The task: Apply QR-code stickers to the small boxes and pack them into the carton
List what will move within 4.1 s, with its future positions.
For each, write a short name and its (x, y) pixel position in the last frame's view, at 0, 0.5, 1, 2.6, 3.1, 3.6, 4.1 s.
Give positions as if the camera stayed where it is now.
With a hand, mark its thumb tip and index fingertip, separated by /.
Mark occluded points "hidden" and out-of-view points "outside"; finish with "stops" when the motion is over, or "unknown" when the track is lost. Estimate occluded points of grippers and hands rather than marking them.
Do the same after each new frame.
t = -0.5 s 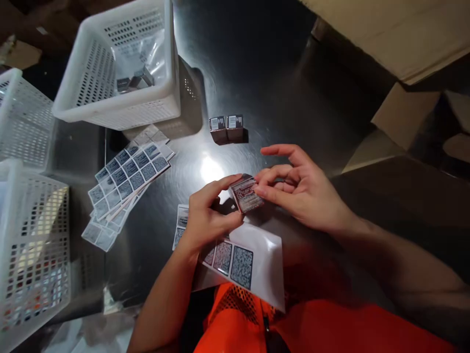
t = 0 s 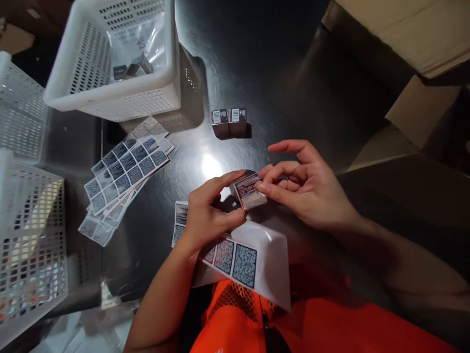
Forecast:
small dark box: (248, 191) (247, 192) (221, 172) hidden (247, 195) (249, 195) (240, 214)
sticker sheet with white backing: (232, 253) (232, 253) (220, 224) hidden (248, 277) (249, 278) (228, 285)
black text sticker: (250, 191) (249, 192) (223, 171) hidden (236, 198) (238, 198) hidden
QR-code sticker: (245, 265) (245, 265) (245, 232) (265, 195) (262, 195) (257, 196) (245, 221)
left hand: (240, 206)/(243, 174) (239, 205)/(243, 174) (223, 186)/(210, 160) unknown
right hand: (257, 185)/(270, 152) (257, 186)/(271, 153) (251, 206)/(264, 172) (271, 184)/(277, 148) (268, 187)/(278, 152) (263, 188)/(277, 156) (261, 224)/(242, 174)

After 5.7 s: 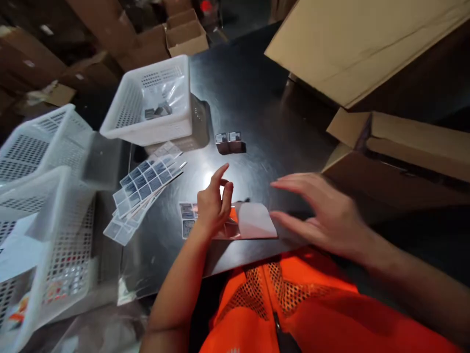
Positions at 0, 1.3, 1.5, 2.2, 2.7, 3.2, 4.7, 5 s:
small dark box: (222, 143) (219, 149) (234, 163) (233, 183) (246, 190) (246, 190) (214, 174) (207, 171)
sticker sheet with white backing: (228, 221) (213, 220) (216, 223) (228, 215) (228, 215) (228, 215) (220, 209) (219, 205)
black text sticker: hidden (218, 95) (237, 108) (253, 163) (245, 184) (246, 187) (214, 169) (206, 167)
left hand: (229, 182)/(224, 166) (208, 179)/(206, 171) (213, 182)/(214, 171) (232, 189)/(223, 170) (238, 194)/(236, 177) (241, 196)/(237, 178) (218, 180)/(205, 170) (212, 176)/(197, 169)
right hand: (282, 210)/(281, 187) (218, 157)/(224, 102) (235, 174)/(245, 118) (247, 165)/(253, 153) (250, 179)/(252, 157) (249, 181)/(253, 159) (240, 206)/(229, 205) (235, 210)/(229, 213)

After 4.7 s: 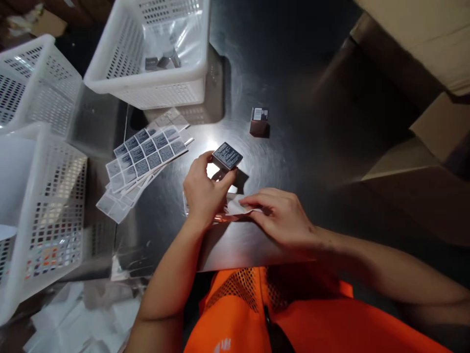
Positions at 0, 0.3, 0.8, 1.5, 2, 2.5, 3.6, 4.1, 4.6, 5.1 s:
small dark box: (225, 160) (217, 155) (247, 172) (257, 182) (259, 183) (261, 182) hidden outside hidden hidden
sticker sheet with white backing: (229, 207) (230, 204) (255, 240) (261, 264) (260, 265) (262, 267) (253, 243) (253, 243) (250, 236) (239, 217)
black text sticker: (228, 155) (218, 151) hidden hidden hidden hidden hidden hidden hidden hidden
QR-code sticker: hidden hidden (290, 178) (272, 183) (268, 184) (264, 185) hidden hidden hidden hidden
left hand: (231, 169)/(216, 154) (223, 164)/(207, 152) (251, 188)/(237, 160) (248, 196)/(251, 165) (251, 196)/(253, 167) (250, 197)/(254, 168) (274, 205)/(244, 151) unknown
right hand: (253, 205)/(240, 203) (248, 213)/(240, 215) (300, 183)/(310, 178) (282, 178)/(291, 146) (277, 176)/(287, 148) (275, 177)/(289, 148) unknown

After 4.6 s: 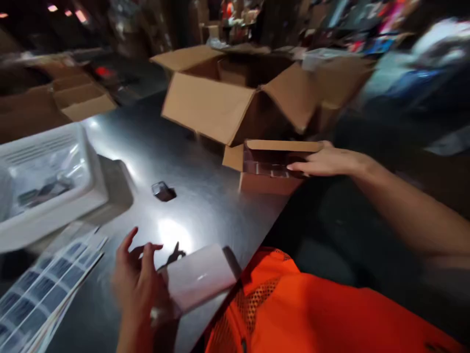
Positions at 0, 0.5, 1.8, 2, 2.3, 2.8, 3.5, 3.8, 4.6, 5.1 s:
small dark box: (161, 191) (161, 191) (172, 216) (163, 212) (171, 234) (182, 237) (188, 239) (186, 237) (154, 235) (147, 234)
sticker sheet with white backing: (192, 281) (175, 273) (193, 268) (214, 269) (214, 269) (214, 269) (214, 269) (214, 269) (189, 246) (182, 249)
black text sticker: hidden hidden (148, 174) (166, 199) (160, 233) (168, 222) (174, 236) (179, 236) (150, 231) (144, 231)
left hand: (154, 239)/(137, 225) (124, 244)/(125, 232) (151, 241)/(146, 229) (163, 243)/(146, 225) (172, 247)/(165, 228) (184, 243)/(171, 224) (183, 247)/(175, 224) (183, 247)/(175, 224) (163, 237)/(142, 227) (157, 236)/(138, 232)
right hand: (291, 170)/(292, 168) (156, 267)/(138, 250) (165, 219)/(162, 175) (171, 225)/(155, 208) (175, 240)/(159, 236) (170, 214)/(178, 211) (178, 230)/(177, 203) (179, 231)/(177, 203) (177, 231)/(173, 209) (174, 247)/(168, 254)

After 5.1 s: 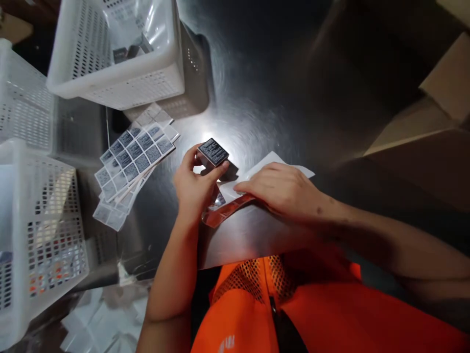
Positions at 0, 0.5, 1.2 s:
small dark box: (212, 154) (225, 153) (254, 169)
sticker sheet with white backing: (246, 191) (257, 203) (275, 221)
black text sticker: (214, 150) (215, 159) (241, 169)
QR-code sticker: hidden (317, 186) (267, 168)
left hand: (225, 163)/(207, 148) (233, 172)/(210, 151) (258, 184)/(236, 156)
right hand: (248, 191)/(236, 193) (309, 180)/(325, 173) (272, 164)/(284, 130)

